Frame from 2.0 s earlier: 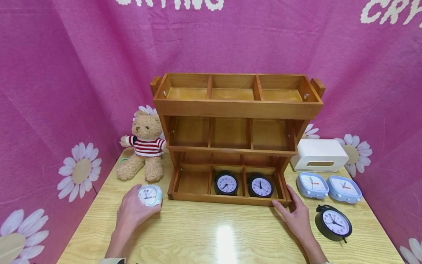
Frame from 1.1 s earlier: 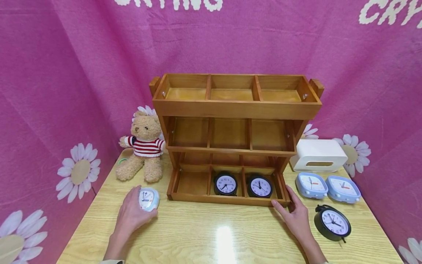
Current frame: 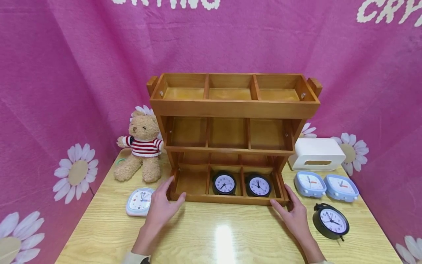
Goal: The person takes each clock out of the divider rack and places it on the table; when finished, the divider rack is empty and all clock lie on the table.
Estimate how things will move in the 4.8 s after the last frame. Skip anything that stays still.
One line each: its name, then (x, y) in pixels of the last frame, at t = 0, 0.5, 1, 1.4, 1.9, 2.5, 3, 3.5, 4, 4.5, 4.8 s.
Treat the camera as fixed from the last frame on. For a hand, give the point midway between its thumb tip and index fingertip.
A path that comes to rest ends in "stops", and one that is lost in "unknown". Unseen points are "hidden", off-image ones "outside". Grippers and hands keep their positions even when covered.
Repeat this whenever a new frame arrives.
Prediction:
black round alarm clock: (224, 183) (224, 183) (224, 183) (224, 183) (225, 183) (225, 183) (226, 183) (226, 183) (226, 180) (222, 177) (215, 179)
left hand: (183, 182) (209, 182) (225, 177) (229, 180) (229, 184) (229, 184) (229, 184) (230, 183) (231, 178) (226, 175) (219, 176)

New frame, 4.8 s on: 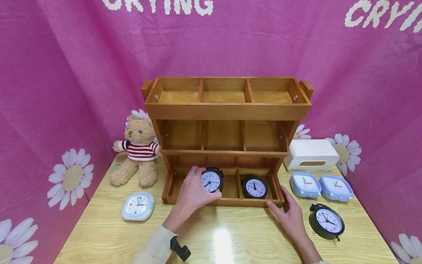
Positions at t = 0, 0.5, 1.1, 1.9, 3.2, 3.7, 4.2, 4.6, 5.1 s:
black round alarm clock: (211, 181) (192, 190) (151, 193) (105, 198) (103, 206) stops
left hand: (215, 179) (197, 187) (159, 189) (115, 192) (164, 181) (199, 180) (221, 183) (237, 184) (254, 184)

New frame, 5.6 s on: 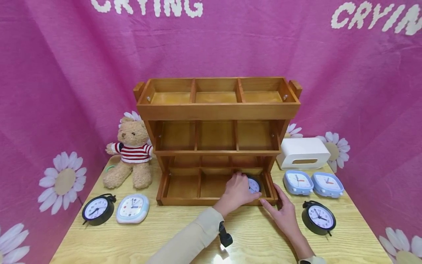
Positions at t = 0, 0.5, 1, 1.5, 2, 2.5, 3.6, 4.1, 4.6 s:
black round alarm clock: (250, 186) (249, 186) (250, 182) (249, 179) (232, 184) (207, 195) (176, 215) (142, 232) (97, 248)
left hand: (254, 187) (254, 188) (256, 181) (252, 176) (235, 181) (212, 192) (181, 210) (149, 224) (108, 240)

